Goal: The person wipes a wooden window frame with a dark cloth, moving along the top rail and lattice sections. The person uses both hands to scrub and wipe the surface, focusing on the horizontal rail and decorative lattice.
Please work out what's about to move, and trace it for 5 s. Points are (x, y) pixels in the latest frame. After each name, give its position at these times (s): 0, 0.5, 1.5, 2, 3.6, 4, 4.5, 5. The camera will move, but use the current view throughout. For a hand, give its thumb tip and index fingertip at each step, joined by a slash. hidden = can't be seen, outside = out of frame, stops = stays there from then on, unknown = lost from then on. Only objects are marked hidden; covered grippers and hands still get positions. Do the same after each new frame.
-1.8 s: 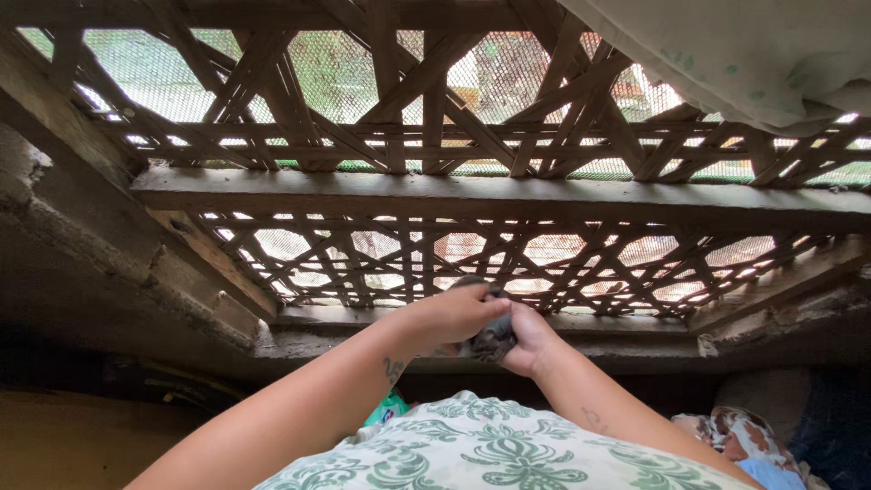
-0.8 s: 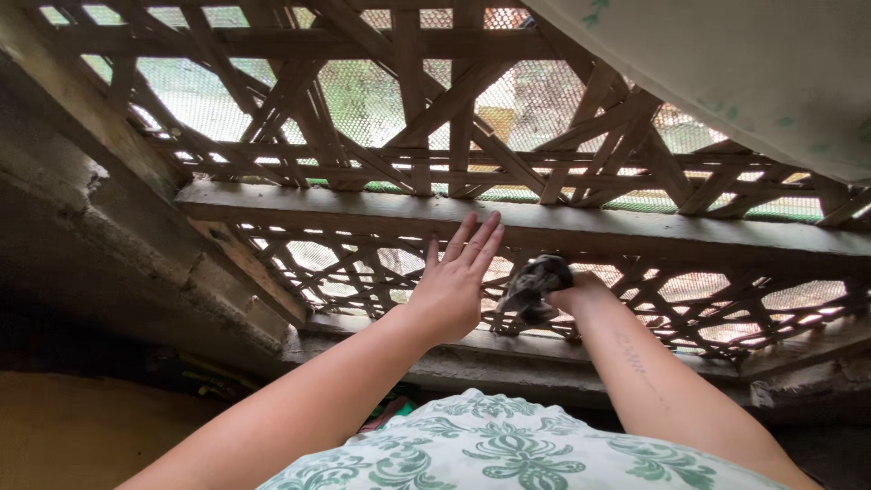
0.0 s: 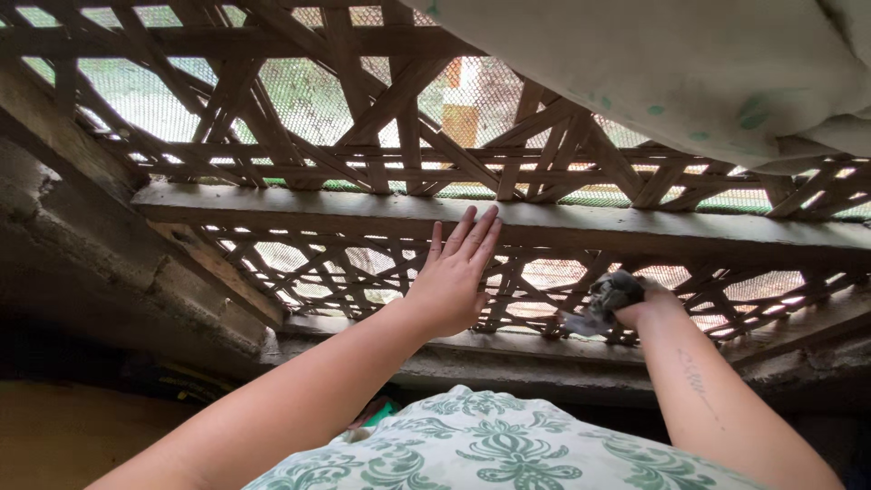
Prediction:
dark gray cloth: (610, 297) (682, 279) (610, 282) (595, 273) (510, 249) (571, 259) (531, 261) (444, 272)
left hand: (482, 297)/(496, 220) (486, 298)/(494, 220) (495, 302)/(491, 218) (494, 301)/(495, 218) (396, 261)/(388, 196) (394, 269)/(389, 199) (379, 267)/(393, 197) (375, 270)/(395, 199)
right hand: (633, 285)/(611, 274) (674, 254)/(659, 249) (620, 283)/(648, 275) (604, 279)/(617, 267) (501, 245)/(503, 246) (562, 266)/(577, 265) (538, 258)/(549, 255) (453, 270)/(457, 257)

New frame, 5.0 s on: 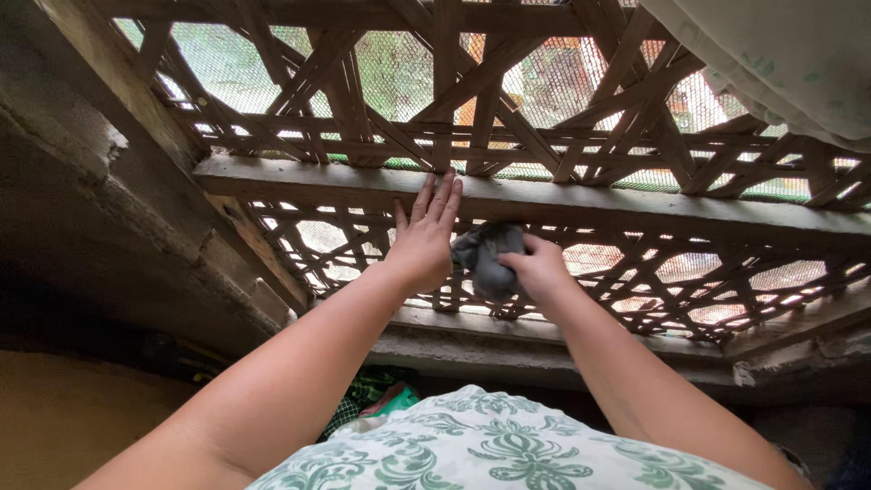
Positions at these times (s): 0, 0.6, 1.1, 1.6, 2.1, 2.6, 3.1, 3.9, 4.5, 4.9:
dark gray cloth: (491, 257) (555, 206) (517, 195) (630, 206) (576, 201) (553, 201) (554, 211) (495, 220) (426, 193) (422, 188)
left hand: (429, 250)/(455, 180) (448, 243)/(452, 179) (455, 246)/(451, 177) (461, 249)/(451, 175) (456, 248)/(448, 175) (468, 227)/(465, 152) (518, 247)/(569, 206) (453, 201)/(476, 191) (438, 226)/(415, 168) (430, 214)/(429, 180)
right hand: (503, 255)/(504, 243) (539, 243)/(532, 199) (538, 225)/(523, 190) (603, 215)/(592, 189) (567, 212)/(551, 188) (491, 214)/(479, 188) (618, 204)/(615, 193) (615, 215)/(623, 191) (602, 217)/(611, 199) (504, 224)/(510, 190)

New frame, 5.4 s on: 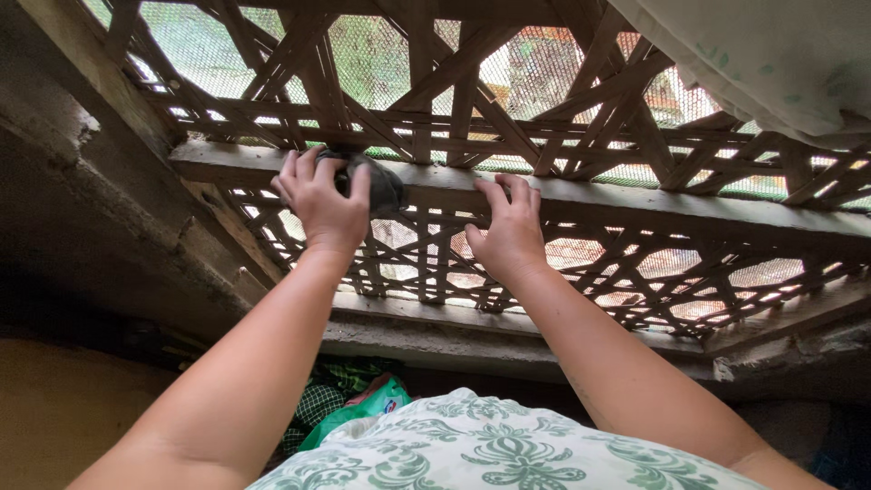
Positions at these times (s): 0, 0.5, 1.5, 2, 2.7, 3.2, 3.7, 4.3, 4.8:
dark gray cloth: (362, 182) (353, 176) (253, 204) (308, 200) (293, 204) (287, 200) (322, 201) (336, 209) (510, 189)
left hand: (360, 170)/(346, 167) (381, 185)/(376, 177) (243, 164)/(242, 161) (294, 173)/(298, 160) (285, 169)/(288, 161) (284, 171)/(284, 162) (310, 180)/(314, 166) (327, 185)/(327, 173) (503, 185)/(516, 161)
right hand: (470, 228)/(479, 182) (468, 227)/(477, 184) (470, 228)/(476, 185) (472, 228)/(477, 184) (473, 227)/(478, 185) (474, 227)/(479, 184) (473, 228)/(479, 184) (474, 227)/(479, 185) (534, 225)/(534, 216)

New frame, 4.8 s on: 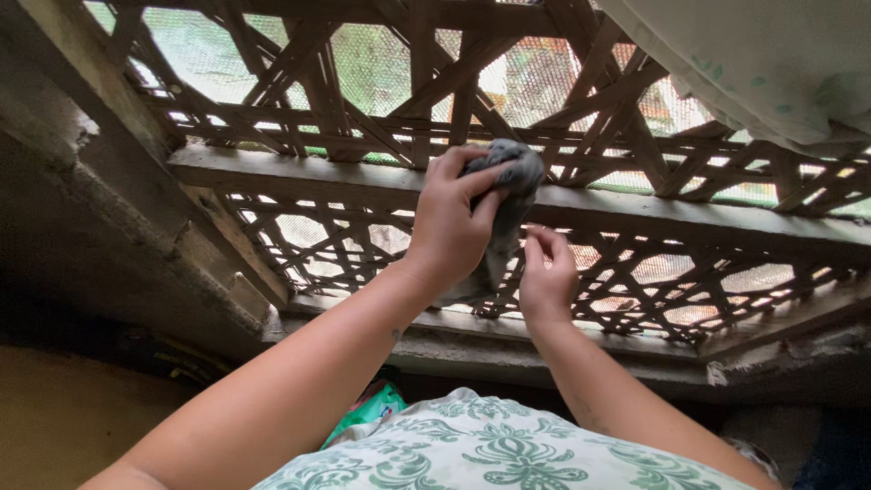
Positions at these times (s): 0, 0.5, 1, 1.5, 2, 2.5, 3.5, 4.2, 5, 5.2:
dark gray cloth: (505, 197) (536, 256) (613, 172) (669, 203) (644, 206) (629, 206) (726, 219) (620, 200) (582, 190) (554, 200)
left hand: (497, 194)/(510, 169) (521, 223)/(528, 205) (517, 238)/(500, 192) (500, 270)/(499, 191) (500, 271)/(495, 194) (504, 272)/(498, 194) (506, 269)/(492, 193) (508, 267)/(493, 194) (502, 270)/(492, 194) (500, 270)/(490, 195)
right hand: (529, 231)/(529, 222) (576, 249)/(535, 232) (577, 195)/(628, 176) (681, 205)/(699, 193) (655, 225)/(651, 203) (631, 229)/(632, 204) (751, 250)/(733, 213) (608, 232)/(603, 200) (594, 222)/(595, 187) (546, 226)/(540, 198)

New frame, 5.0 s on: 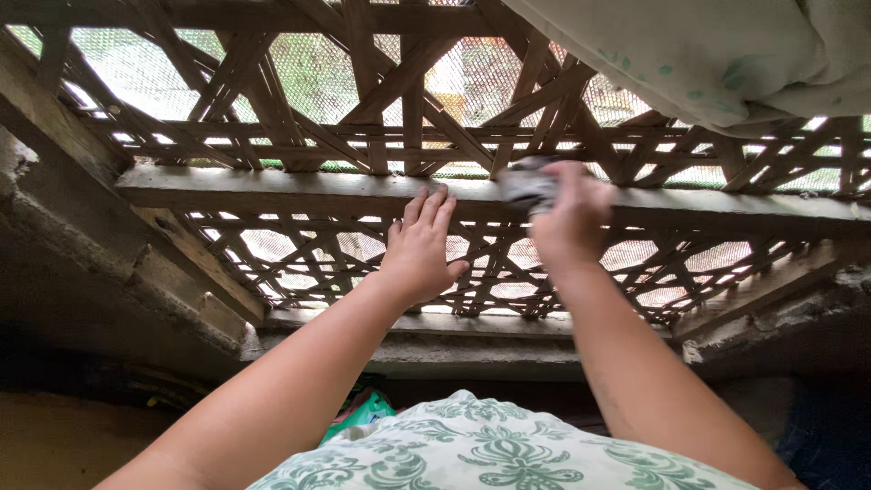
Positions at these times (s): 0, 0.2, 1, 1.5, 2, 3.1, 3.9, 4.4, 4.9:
dark gray cloth: (538, 185) (511, 197) (617, 197) (638, 205) (586, 201) (500, 198) (581, 198) (578, 203) (576, 208)
right hand: (552, 216)/(550, 182) (505, 223)/(497, 195) (613, 185)/(623, 178) (626, 211)/(634, 196) (582, 209)/(581, 179) (477, 223)/(462, 190) (590, 200)/(577, 186) (594, 215)/(564, 186) (592, 233)/(564, 198)

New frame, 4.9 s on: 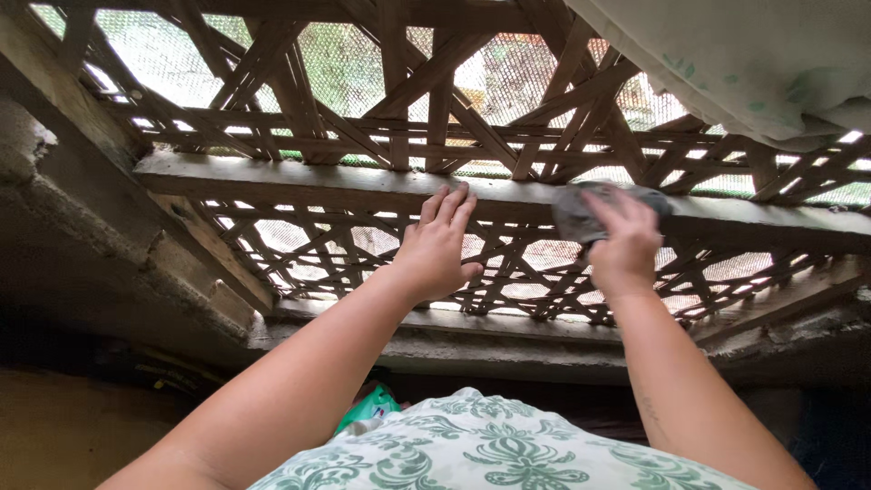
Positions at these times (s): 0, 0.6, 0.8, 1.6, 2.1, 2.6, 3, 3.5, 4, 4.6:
dark gray cloth: (599, 211) (540, 238) (606, 252) (632, 221) (576, 214) (644, 219) (671, 220) (713, 270) (632, 258) (546, 208)
left hand: (477, 273)/(471, 193) (477, 273)/(466, 192) (477, 271)/(468, 193) (478, 271)/(469, 191) (481, 267)/(470, 191) (480, 271)/(471, 192) (478, 274)/(468, 194) (479, 272)/(468, 194) (478, 273)/(468, 194) (439, 254)/(468, 195)
right hand: (613, 237)/(586, 201) (578, 244)/(549, 232) (635, 250)/(613, 228) (648, 199)/(649, 194) (581, 231)/(558, 194) (640, 234)/(615, 206) (673, 199)/(661, 178) (696, 244)/(677, 229) (671, 259)/(651, 238) (562, 184)/(548, 190)

